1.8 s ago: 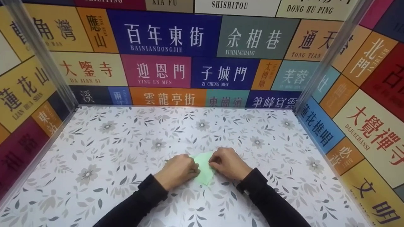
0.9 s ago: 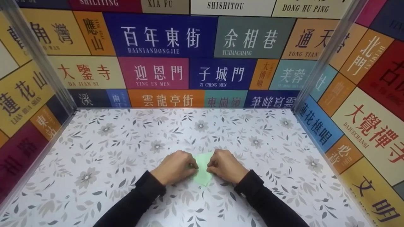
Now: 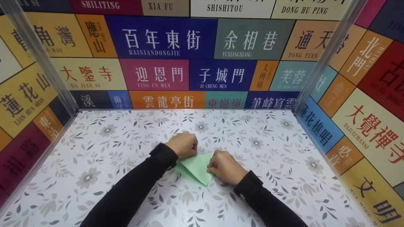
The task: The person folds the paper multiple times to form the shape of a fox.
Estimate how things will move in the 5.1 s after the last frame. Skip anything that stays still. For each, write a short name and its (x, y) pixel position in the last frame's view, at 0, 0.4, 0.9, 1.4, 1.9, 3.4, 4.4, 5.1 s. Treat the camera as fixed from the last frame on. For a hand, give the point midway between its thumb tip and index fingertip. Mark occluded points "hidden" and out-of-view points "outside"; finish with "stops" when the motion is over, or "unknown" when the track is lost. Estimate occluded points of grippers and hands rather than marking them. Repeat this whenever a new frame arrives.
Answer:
left hand: (198, 150) (201, 150) (200, 151) (198, 151) (194, 152) (172, 158) (166, 158) (175, 152)

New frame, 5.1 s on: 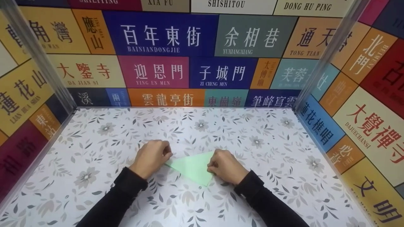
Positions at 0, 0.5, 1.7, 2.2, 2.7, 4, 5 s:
light green origami paper: (197, 166) (199, 167) (201, 168) (202, 169) (203, 168) (201, 158) (199, 153)
left hand: (175, 151) (195, 159) (197, 164) (198, 162) (198, 162) (195, 147) (198, 147)
right hand: (212, 165) (212, 165) (212, 166) (214, 160) (217, 155) (221, 145) (215, 142)

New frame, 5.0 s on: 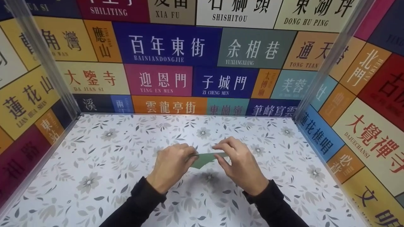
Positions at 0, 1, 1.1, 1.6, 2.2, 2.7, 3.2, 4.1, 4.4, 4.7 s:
light green origami paper: (203, 160) (205, 165) (206, 165) (206, 166) (206, 166) (206, 165) (205, 167) (197, 155) stops
left hand: (201, 154) (207, 157) (207, 157) (208, 158) (208, 158) (208, 158) (208, 158) (193, 147) stops
right hand: (218, 149) (214, 157) (215, 156) (215, 156) (214, 157) (214, 157) (215, 158) (231, 145) (236, 143) (237, 142)

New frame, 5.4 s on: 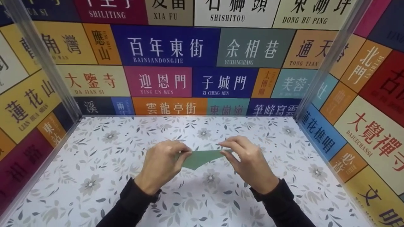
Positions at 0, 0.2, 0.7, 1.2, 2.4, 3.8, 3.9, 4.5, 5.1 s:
light green origami paper: (199, 158) (200, 161) (201, 164) (205, 166) (208, 155) (206, 168) (205, 170) (203, 173) (207, 176)
left hand: (194, 150) (197, 152) (201, 155) (207, 158) (186, 143) (195, 152) (195, 154) (191, 157) (199, 174)
right hand: (225, 146) (219, 150) (215, 155) (214, 158) (228, 148) (223, 154) (222, 155) (222, 157) (222, 159)

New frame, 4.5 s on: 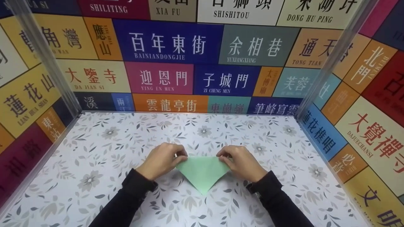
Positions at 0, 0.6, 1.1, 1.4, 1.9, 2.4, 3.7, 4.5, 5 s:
light green origami paper: (203, 172) (207, 174) (205, 173) (202, 170) (201, 165) stops
left hand: (191, 155) (199, 172) (197, 173) (196, 170) (195, 166) stops
right hand: (223, 155) (222, 158) (221, 159) (214, 167) (210, 176) (207, 180) (208, 175) (208, 174) (208, 168)

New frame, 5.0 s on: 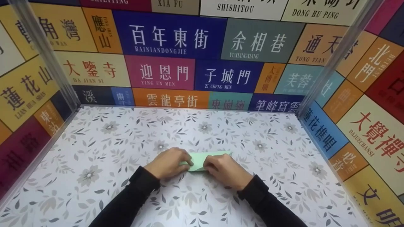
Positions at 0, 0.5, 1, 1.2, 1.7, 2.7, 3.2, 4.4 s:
left hand: (195, 163) (194, 162) (192, 159) (192, 157) (196, 159) (196, 161) (196, 161) (202, 156)
right hand: (209, 164) (206, 155) (206, 152) stops

